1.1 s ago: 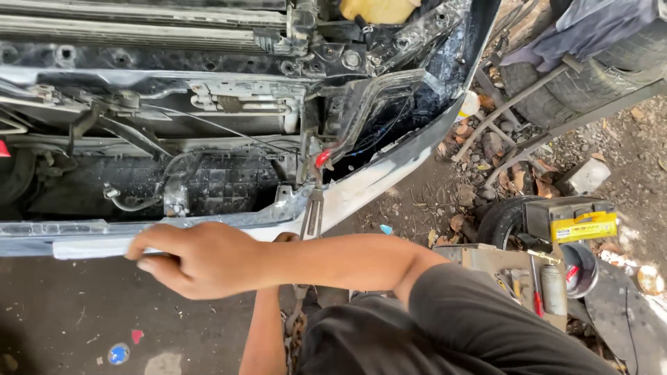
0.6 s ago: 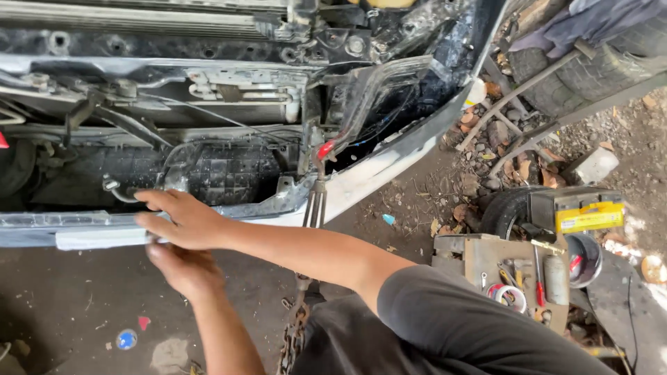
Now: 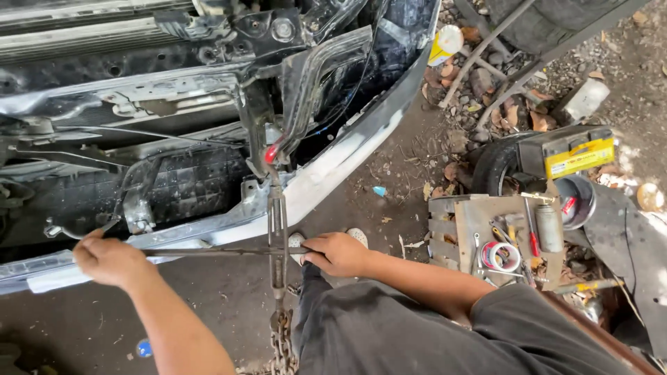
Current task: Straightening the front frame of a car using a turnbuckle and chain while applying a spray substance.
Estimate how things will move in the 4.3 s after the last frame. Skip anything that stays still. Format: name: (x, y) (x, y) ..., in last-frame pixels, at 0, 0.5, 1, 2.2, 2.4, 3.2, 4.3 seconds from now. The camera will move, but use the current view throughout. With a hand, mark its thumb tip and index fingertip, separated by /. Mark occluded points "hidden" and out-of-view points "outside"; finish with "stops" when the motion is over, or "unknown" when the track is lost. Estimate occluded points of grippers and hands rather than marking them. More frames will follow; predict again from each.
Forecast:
long steel lever bar: (214, 252) (257, 256) (304, 248) (224, 252) (211, 253) (272, 246) (268, 262)
steel turnbuckle: (277, 240) (271, 237) (260, 241) (247, 213) (246, 259) (287, 231) (238, 251)
left hand: (93, 242)/(103, 234) (161, 261)/(162, 251) (209, 239)/(215, 229) (110, 273)/(106, 261) (151, 233)/(116, 238) (183, 227)/(183, 229) (242, 229)/(239, 234)
right hand: (306, 256)/(303, 248) (325, 260)/(315, 245) (392, 247)/(376, 240) (100, 258)/(95, 243) (222, 234)/(207, 223) (343, 229)/(338, 221) (290, 303)/(292, 304)

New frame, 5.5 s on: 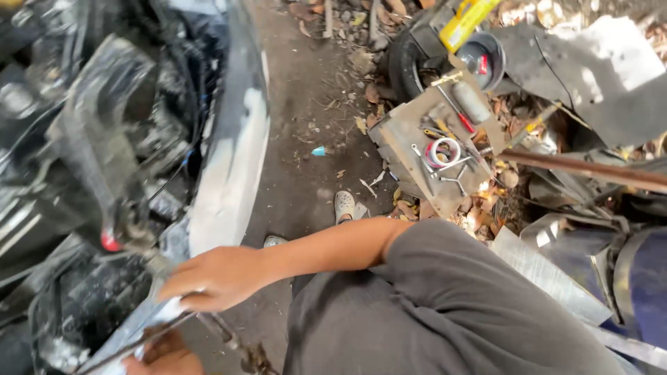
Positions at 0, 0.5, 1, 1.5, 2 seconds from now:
long steel lever bar: (141, 340) (209, 296) hidden hidden hidden
steel turnbuckle: (205, 318) (162, 288) hidden hidden hidden
right hand: (184, 309)/(160, 301) (347, 163)/(342, 158) (350, 127)/(342, 117) (405, 61)/(406, 56) (423, 71)/(422, 70)

